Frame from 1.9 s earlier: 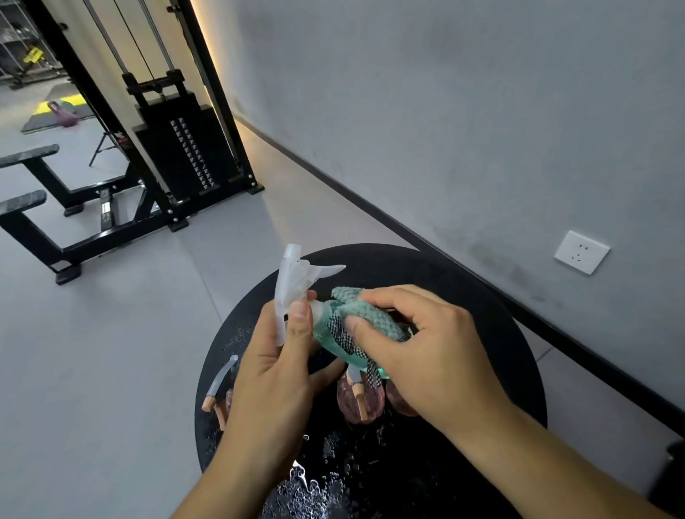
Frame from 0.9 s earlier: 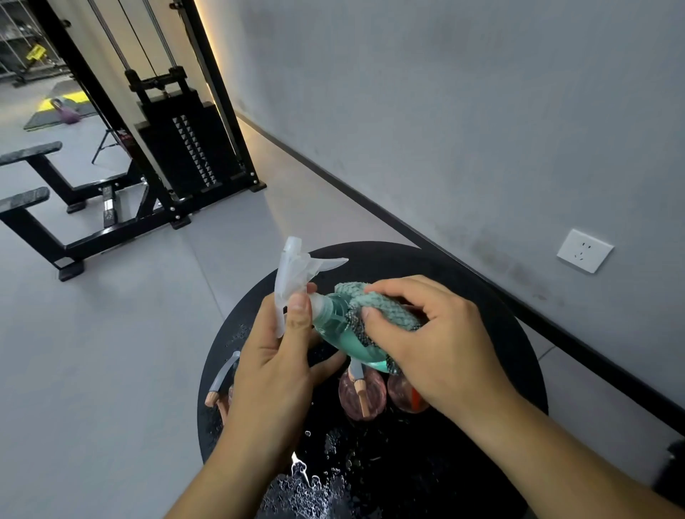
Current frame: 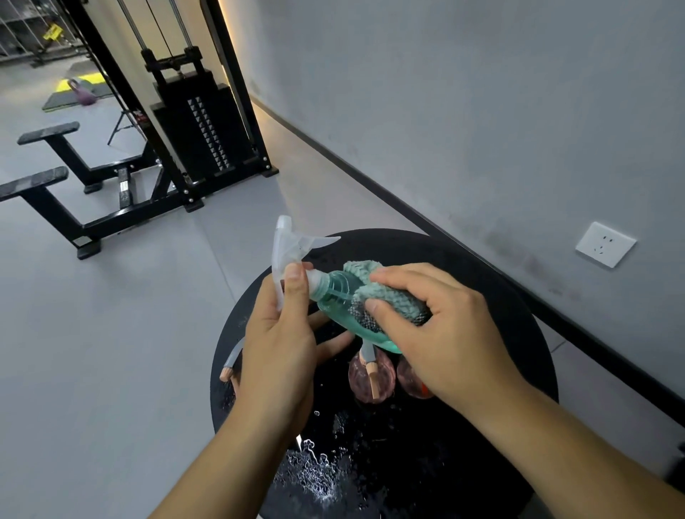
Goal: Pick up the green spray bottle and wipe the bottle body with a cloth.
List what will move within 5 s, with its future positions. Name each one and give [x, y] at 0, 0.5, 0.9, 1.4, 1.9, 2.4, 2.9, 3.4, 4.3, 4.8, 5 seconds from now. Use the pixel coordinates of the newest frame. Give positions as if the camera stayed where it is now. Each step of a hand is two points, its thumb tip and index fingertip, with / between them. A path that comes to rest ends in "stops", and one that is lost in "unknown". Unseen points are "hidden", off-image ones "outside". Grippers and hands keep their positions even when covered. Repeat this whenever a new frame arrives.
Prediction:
green spray bottle: [346, 303] [347, 301] [350, 292] [361, 298] [346, 295] [348, 296] [338, 288] [353, 297] [342, 289] [329, 296] [342, 299]
green and gray cleaning cloth: [385, 297] [388, 294] [401, 284] [412, 288] [380, 295] [392, 290] [407, 288] [392, 286] [407, 286] [398, 290] [403, 290]
left hand: [296, 263]/[326, 273] [298, 264]/[323, 276] [298, 265]/[326, 262] [305, 267]/[333, 257] [300, 261]/[321, 267] [297, 262]/[318, 272] [276, 256]/[303, 269] [299, 261]/[327, 258] [274, 255]/[302, 260] [284, 262]/[294, 266] [291, 269]/[314, 274]
right hand: [377, 305]/[374, 277] [381, 297]/[378, 274] [397, 283]/[393, 260] [403, 282]/[396, 263] [376, 303]/[373, 272] [384, 297]/[384, 275] [400, 288]/[399, 263] [389, 290]/[382, 260] [399, 281]/[399, 260] [390, 288]/[390, 265] [395, 288]/[396, 266]

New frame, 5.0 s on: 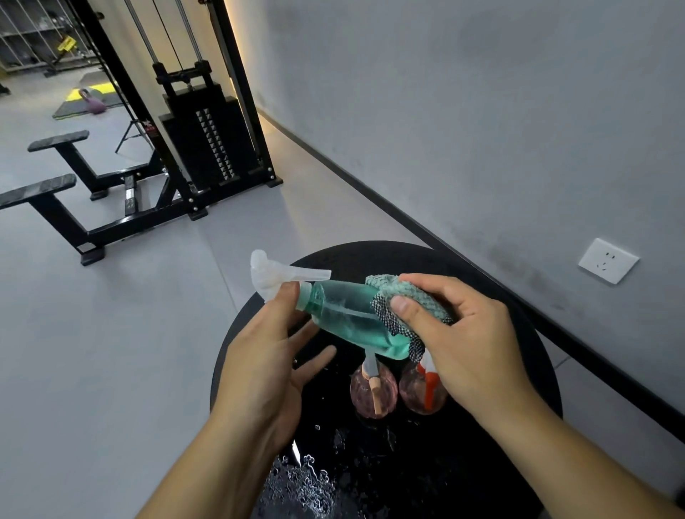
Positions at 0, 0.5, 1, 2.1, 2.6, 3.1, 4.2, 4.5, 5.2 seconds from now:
green spray bottle: [347, 314] [359, 332] [364, 325] [349, 307] [355, 303] [360, 312] [372, 312] [365, 305] [368, 297]
green and gray cleaning cloth: [408, 306] [378, 317] [401, 313] [402, 307] [414, 298] [400, 305] [412, 299] [409, 297] [431, 291]
left hand: [298, 283]/[319, 289] [331, 301]/[350, 302] [329, 294]/[346, 299] [304, 287]/[318, 289] [308, 284]/[324, 285] [318, 291]/[331, 285] [332, 297]/[343, 284] [321, 295]/[329, 280] [320, 315]/[327, 271]
right hand: [400, 304]/[401, 282] [372, 319]/[368, 286] [393, 311]/[388, 288] [398, 309]/[394, 281] [410, 300]/[404, 276] [399, 307]/[392, 279] [403, 300]/[399, 278] [403, 299]/[401, 276] [423, 285]/[425, 267]

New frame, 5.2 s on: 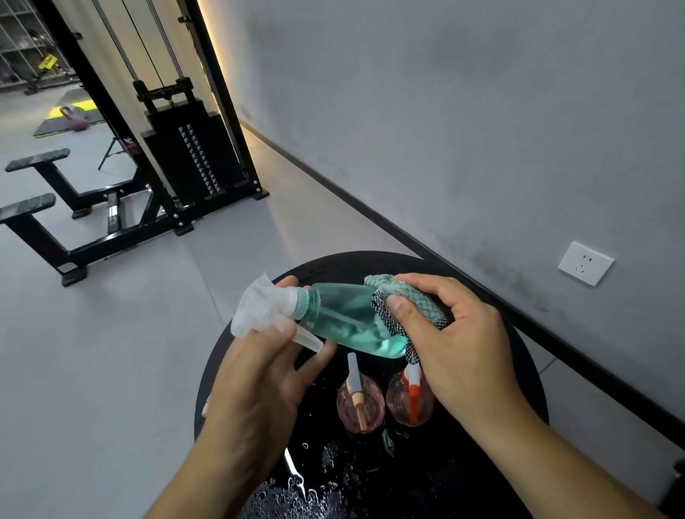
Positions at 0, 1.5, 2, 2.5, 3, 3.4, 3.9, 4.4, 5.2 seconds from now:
green spray bottle: [341, 316] [345, 332] [350, 343] [340, 330] [330, 321] [322, 319] [331, 322] [312, 335] [320, 334]
green and gray cleaning cloth: [406, 306] [391, 322] [377, 326] [376, 320] [393, 315] [391, 315] [394, 317] [378, 326] [386, 322]
left hand: [291, 337]/[301, 289] [294, 313]/[322, 304] [310, 317]/[332, 307] [290, 311]/[316, 299] [266, 304]/[289, 292] [259, 302]/[286, 299] [261, 300]/[287, 289] [269, 308]/[267, 314] [277, 307]/[281, 318]
right hand: [397, 300]/[399, 282] [384, 323]/[377, 304] [371, 319]/[366, 301] [371, 327]/[366, 300] [387, 318]/[383, 295] [386, 325]/[381, 301] [386, 314]/[386, 290] [371, 331]/[371, 304] [377, 330]/[375, 300]

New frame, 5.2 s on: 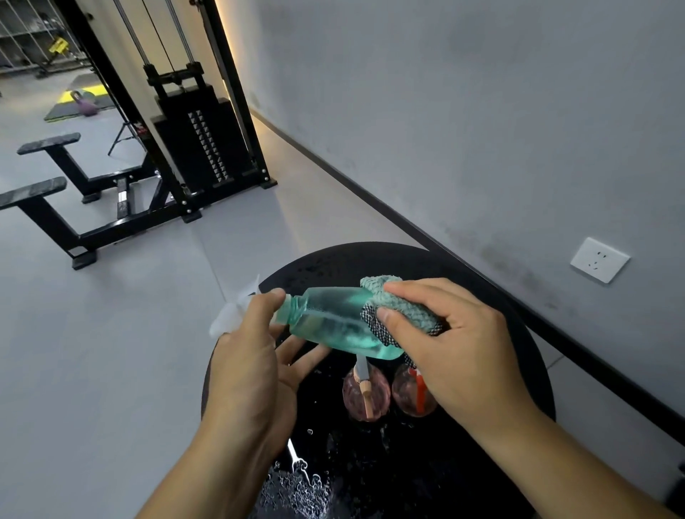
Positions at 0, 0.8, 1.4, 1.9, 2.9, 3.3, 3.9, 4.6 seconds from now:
green spray bottle: [331, 319] [342, 325] [331, 329] [328, 324] [332, 328] [325, 323] [346, 322] [346, 321]
green and gray cleaning cloth: [398, 309] [389, 318] [372, 321] [384, 317] [392, 318] [389, 317] [400, 313] [399, 309]
left hand: [288, 291]/[292, 302] [306, 298]/[302, 314] [300, 300]/[296, 309] [290, 296]/[280, 311] [282, 290]/[279, 303] [273, 284]/[280, 289] [303, 297]/[296, 288] [303, 301]/[306, 295]
right hand: [389, 317]/[388, 286] [382, 322]/[379, 295] [364, 329]/[361, 300] [379, 320]/[375, 297] [382, 321]/[380, 296] [380, 324]/[380, 298] [388, 314]/[387, 288] [391, 308]/[382, 286]

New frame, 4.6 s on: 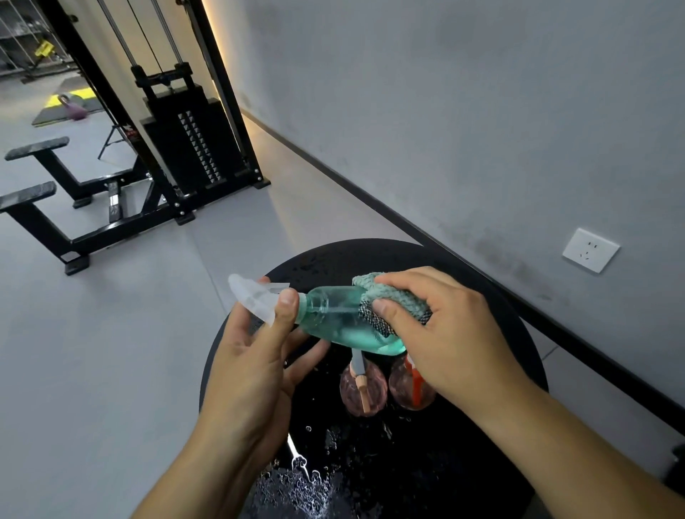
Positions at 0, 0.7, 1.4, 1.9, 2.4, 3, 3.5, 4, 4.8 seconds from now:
green spray bottle: [338, 316] [335, 316] [324, 313] [332, 319] [335, 323] [351, 323] [340, 316] [332, 316] [343, 315]
green and gray cleaning cloth: [392, 303] [383, 303] [375, 306] [383, 308] [376, 313] [386, 307] [396, 305] [380, 307] [407, 301]
left hand: [295, 297]/[298, 291] [289, 293]/[295, 292] [272, 292]/[289, 295] [288, 296]/[296, 291] [289, 298]/[306, 298] [305, 302]/[320, 293] [288, 295]/[305, 294] [279, 293]/[298, 290] [280, 295]/[297, 292]
right hand: [383, 302]/[374, 281] [376, 306]/[370, 282] [369, 315]/[363, 286] [375, 308]/[371, 285] [369, 314]/[363, 290] [379, 303]/[371, 286] [389, 300]/[381, 281] [376, 312]/[366, 288] [399, 294]/[397, 274]

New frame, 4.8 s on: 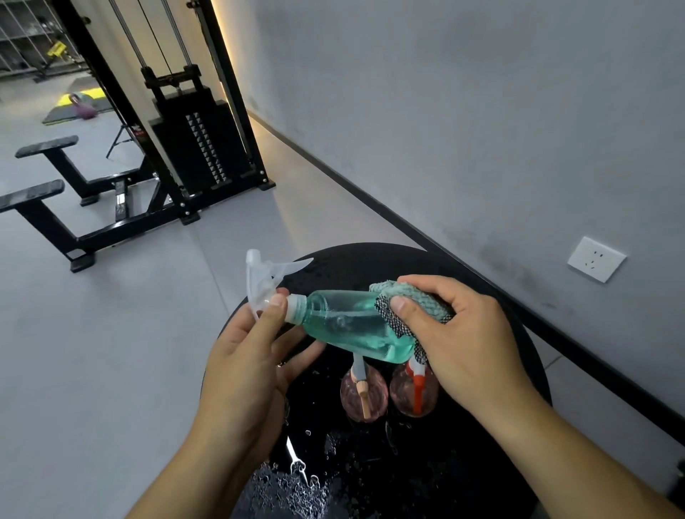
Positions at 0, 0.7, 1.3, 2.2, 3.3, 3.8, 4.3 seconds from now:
green spray bottle: [346, 321] [350, 329] [343, 320] [275, 331] [308, 326] [343, 343] [361, 356]
green and gray cleaning cloth: [410, 308] [380, 312] [401, 313] [402, 323] [426, 309] [415, 256] [393, 258]
left hand: [283, 299]/[300, 297] [296, 301]/[319, 294] [323, 312]/[319, 292] [280, 297]/[276, 295] [324, 336]/[315, 299] [357, 382]/[350, 322] [372, 402]/[370, 328]
right hand: [402, 301]/[401, 281] [375, 312]/[366, 290] [396, 302]/[399, 285] [406, 308]/[405, 292] [422, 293]/[425, 275] [411, 240]/[416, 215] [391, 269]/[389, 233]

